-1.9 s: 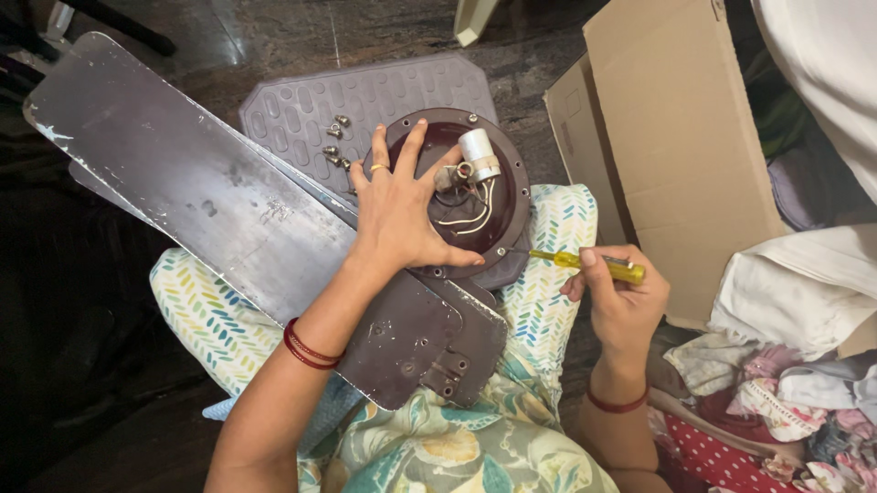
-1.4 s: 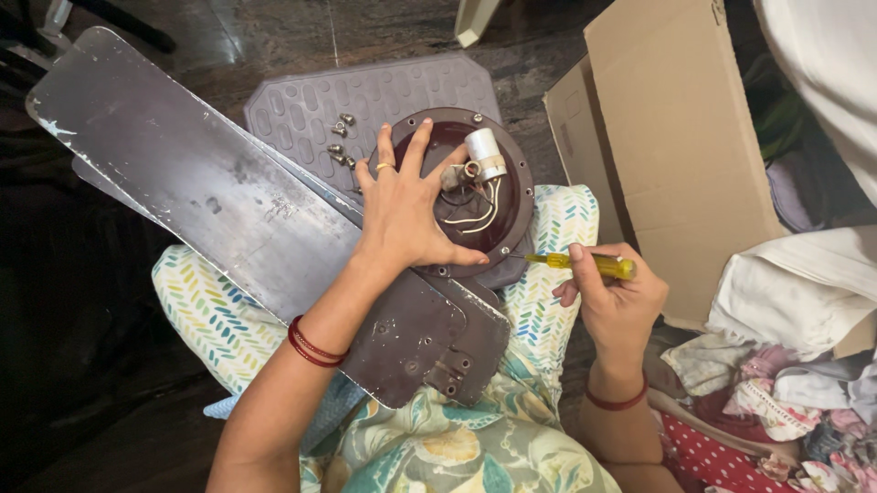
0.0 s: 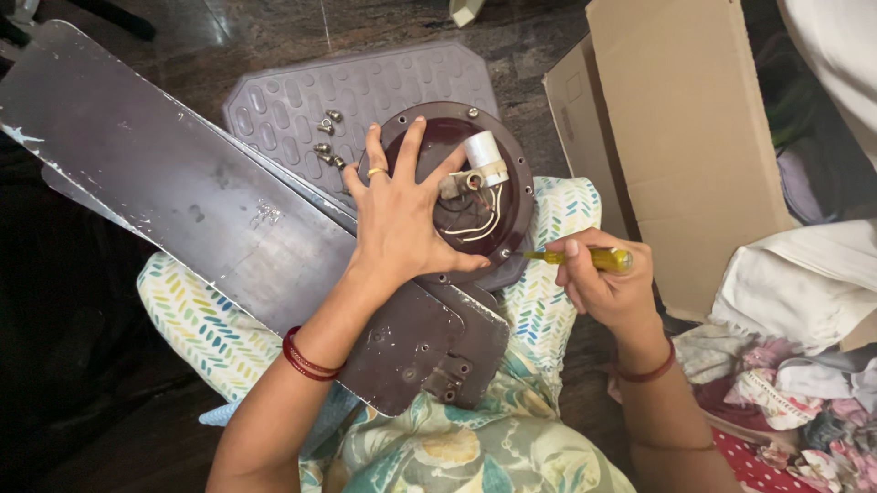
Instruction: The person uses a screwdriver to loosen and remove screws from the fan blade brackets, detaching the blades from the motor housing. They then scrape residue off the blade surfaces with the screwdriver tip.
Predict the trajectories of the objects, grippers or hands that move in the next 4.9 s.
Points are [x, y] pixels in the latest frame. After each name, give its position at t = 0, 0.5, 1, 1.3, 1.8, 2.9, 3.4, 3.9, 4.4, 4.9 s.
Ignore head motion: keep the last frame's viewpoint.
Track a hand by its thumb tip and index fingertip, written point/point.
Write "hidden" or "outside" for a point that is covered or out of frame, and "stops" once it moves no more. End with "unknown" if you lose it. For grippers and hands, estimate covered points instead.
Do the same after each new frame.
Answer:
yellow-handled screwdriver: [573, 256] [568, 256] [567, 256] [566, 252] [564, 254] [574, 249] [578, 229] [585, 242] [594, 234] [571, 230]
left hand: [477, 267]/[468, 149] [475, 267]/[471, 152] [473, 268]/[471, 153] [475, 268]/[470, 149] [475, 267]/[466, 147] [472, 265]/[469, 144] [477, 263]/[467, 147] [495, 255]/[448, 139] [496, 262]/[448, 140] [490, 258]/[455, 137]
right hand: [572, 240]/[551, 251] [559, 243]/[548, 252] [551, 251]/[546, 251] [567, 254]/[547, 246] [582, 251]/[586, 238] [574, 237]/[581, 265] [605, 221]/[592, 215] [611, 216]/[630, 224] [660, 238]/[629, 219] [633, 225]/[589, 224]

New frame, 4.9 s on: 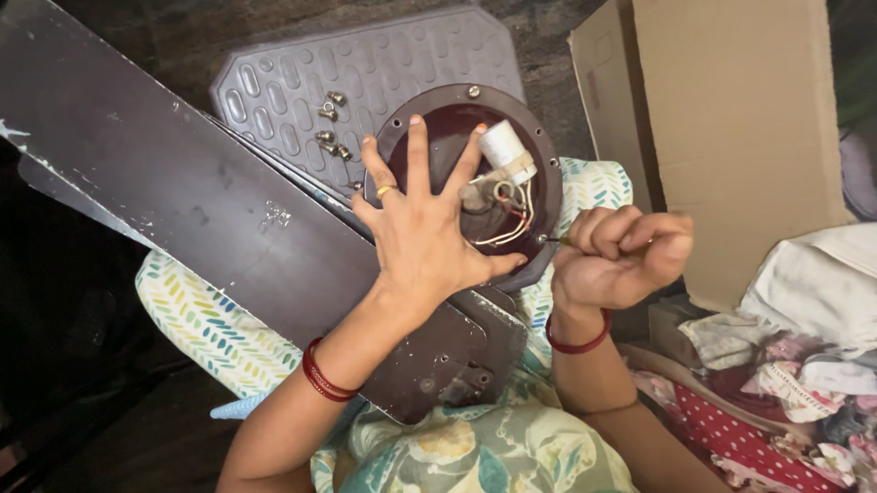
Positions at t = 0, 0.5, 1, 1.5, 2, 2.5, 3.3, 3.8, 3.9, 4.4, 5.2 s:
yellow-handled screwdriver: [610, 245] [611, 256] [612, 261] [620, 281] [609, 290] [656, 280] [623, 360] [607, 388] [620, 358] [595, 354] [522, 325]
round maroon fan motor housing: [466, 181] [462, 181] [465, 187] [466, 193] [472, 189] [481, 211] [472, 241] stops
stack of brown fan blades: [255, 223] [255, 223] [255, 223] [255, 223] [255, 223] [255, 223] [255, 223] [255, 223] [255, 223] [272, 222] [293, 203]
left hand: [513, 266]/[480, 132] [509, 265]/[482, 135] [506, 268]/[485, 137] [502, 270]/[494, 139] [496, 271]/[500, 137] [511, 275]/[478, 128] [526, 356]/[522, 337] [453, 341]/[460, 336] [378, 336]/[388, 349] [321, 329]/[281, 306] [348, 312]/[286, 280]
right hand: [686, 246]/[630, 238] [695, 256]/[633, 267] [643, 272]/[619, 279] [647, 300]/[623, 296] [633, 315]/[615, 305] [790, 299]/[727, 292] [750, 420]/[700, 391] [674, 429]/[643, 397] [677, 395]/[647, 368] [623, 379]/[631, 336] [519, 333]/[555, 299]

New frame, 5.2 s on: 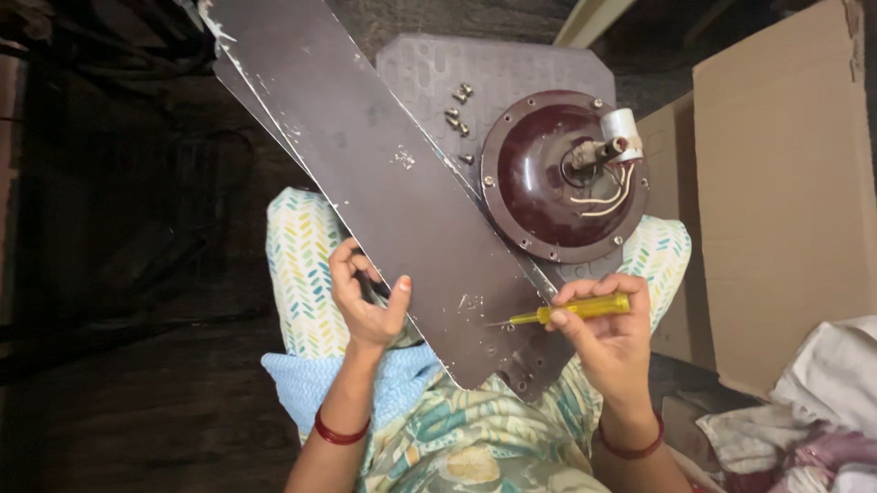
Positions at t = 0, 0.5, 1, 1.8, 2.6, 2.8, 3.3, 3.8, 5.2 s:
yellow-handled screwdriver: [565, 311] [554, 306] [547, 337] [531, 317] [525, 308] [518, 306] [517, 303] [515, 310] [524, 320]
stack of brown fan blades: [380, 178] [374, 181] [372, 218] [380, 185] stops
left hand: [405, 278]/[360, 238] [427, 305]/[356, 233] [423, 325]/[357, 262] [429, 304]/[362, 231] [447, 379]/[360, 235] [445, 378]/[368, 228] [449, 373]/[419, 257] stops
right hand: [560, 318]/[599, 290] [559, 319]/[581, 287] [533, 345]/[547, 324] [521, 326]/[541, 305] [506, 309]/[531, 291] [500, 311]/[525, 281] [502, 307]/[522, 289] [495, 317]/[514, 297] [513, 337]/[513, 324]

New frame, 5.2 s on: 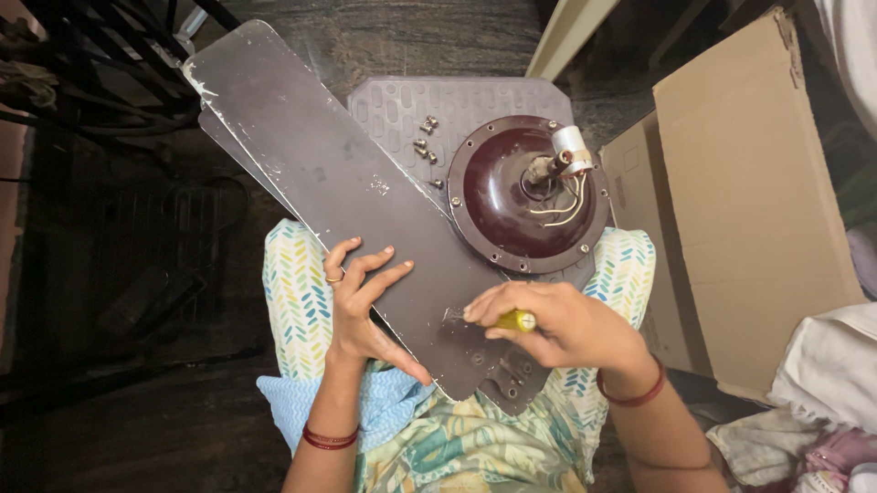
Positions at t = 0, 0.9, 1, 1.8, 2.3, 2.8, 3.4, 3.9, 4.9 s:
yellow-handled screwdriver: [500, 319] [483, 312] [481, 317] [490, 313] [489, 311] [488, 313] [489, 316] [499, 309] [491, 314]
right hand: [492, 337]/[490, 323] [479, 322]/[485, 292] [475, 331]/[486, 299] [488, 320]/[521, 279] [471, 315]/[509, 298] [485, 318]/[505, 300] [489, 328]/[512, 313] [484, 313]/[524, 301] [483, 322]/[514, 302]

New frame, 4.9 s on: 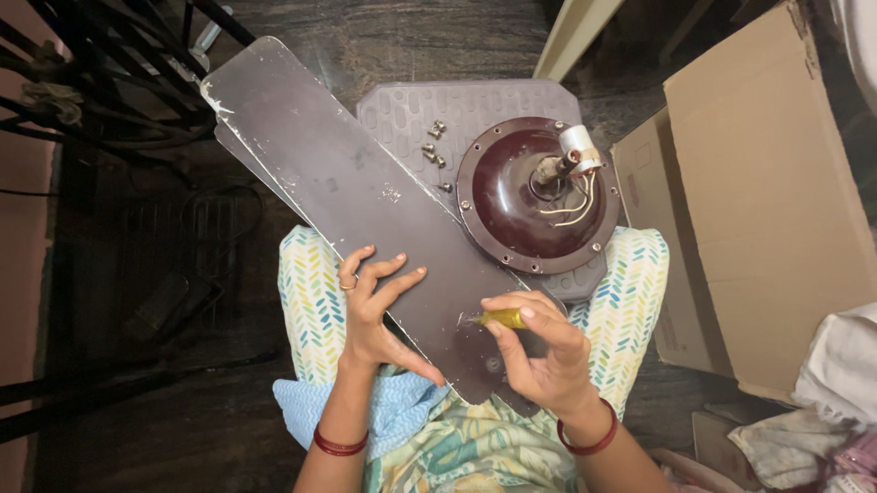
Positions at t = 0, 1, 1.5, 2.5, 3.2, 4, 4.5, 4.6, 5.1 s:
yellow-handled screwdriver: [500, 318] [502, 325] [502, 325] [501, 301] [483, 307] [476, 299] [477, 294] [475, 292] [466, 279]
left hand: [447, 381]/[415, 275] [446, 381]/[415, 275] [446, 380]/[415, 274] [445, 381]/[423, 270] [405, 363]/[444, 230] [417, 354]/[444, 217] [378, 320]/[449, 276] [375, 321]/[448, 277] [372, 308]/[443, 270]
right hand: [493, 325]/[522, 305] [498, 337]/[528, 320] [500, 332]/[528, 321] [486, 312]/[524, 288] [477, 318]/[490, 288] [476, 309]/[480, 284] [480, 300]/[483, 275] [478, 296]/[479, 268] [469, 286]/[465, 258]

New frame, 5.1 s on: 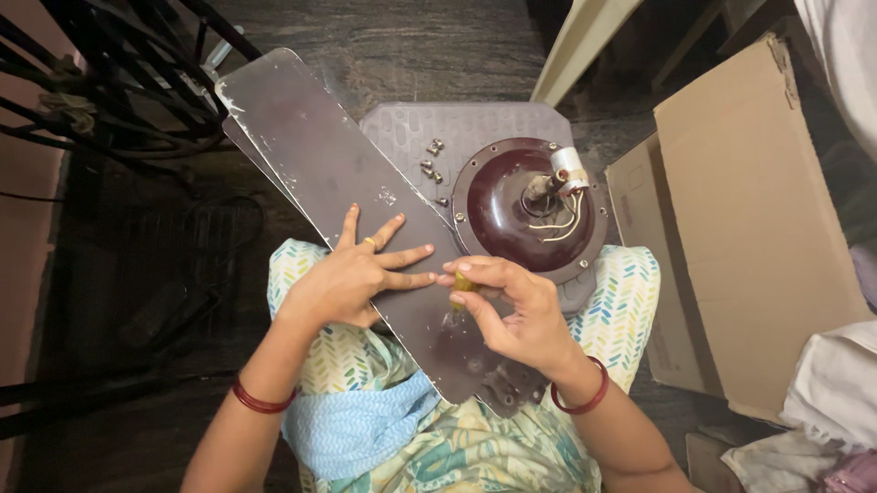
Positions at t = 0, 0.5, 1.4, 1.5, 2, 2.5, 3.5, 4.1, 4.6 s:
yellow-handled screwdriver: [460, 288] [452, 279] [473, 281] [464, 272] [439, 271] [443, 272] [446, 266] [451, 254] [479, 256]
stack of brown fan blades: [366, 216] [362, 209] [358, 207] [359, 212] [366, 217] [365, 219] [362, 218] [360, 210] [381, 202]
left hand: [367, 316]/[438, 279] [359, 312]/[438, 273] [466, 306]/[479, 281] [458, 293]/[465, 277] [441, 292]/[447, 290] [442, 294]/[448, 292] [443, 290]/[448, 287] [443, 277]/[449, 271] [467, 275]/[475, 261]
right hand: [463, 295]/[459, 267] [456, 283]/[454, 254] [481, 295]/[498, 253] [504, 290]/[516, 248] [492, 293]/[506, 240] [487, 269]/[497, 214] [562, 309]/[573, 315] [520, 325]/[503, 326] [532, 327]/[512, 332]

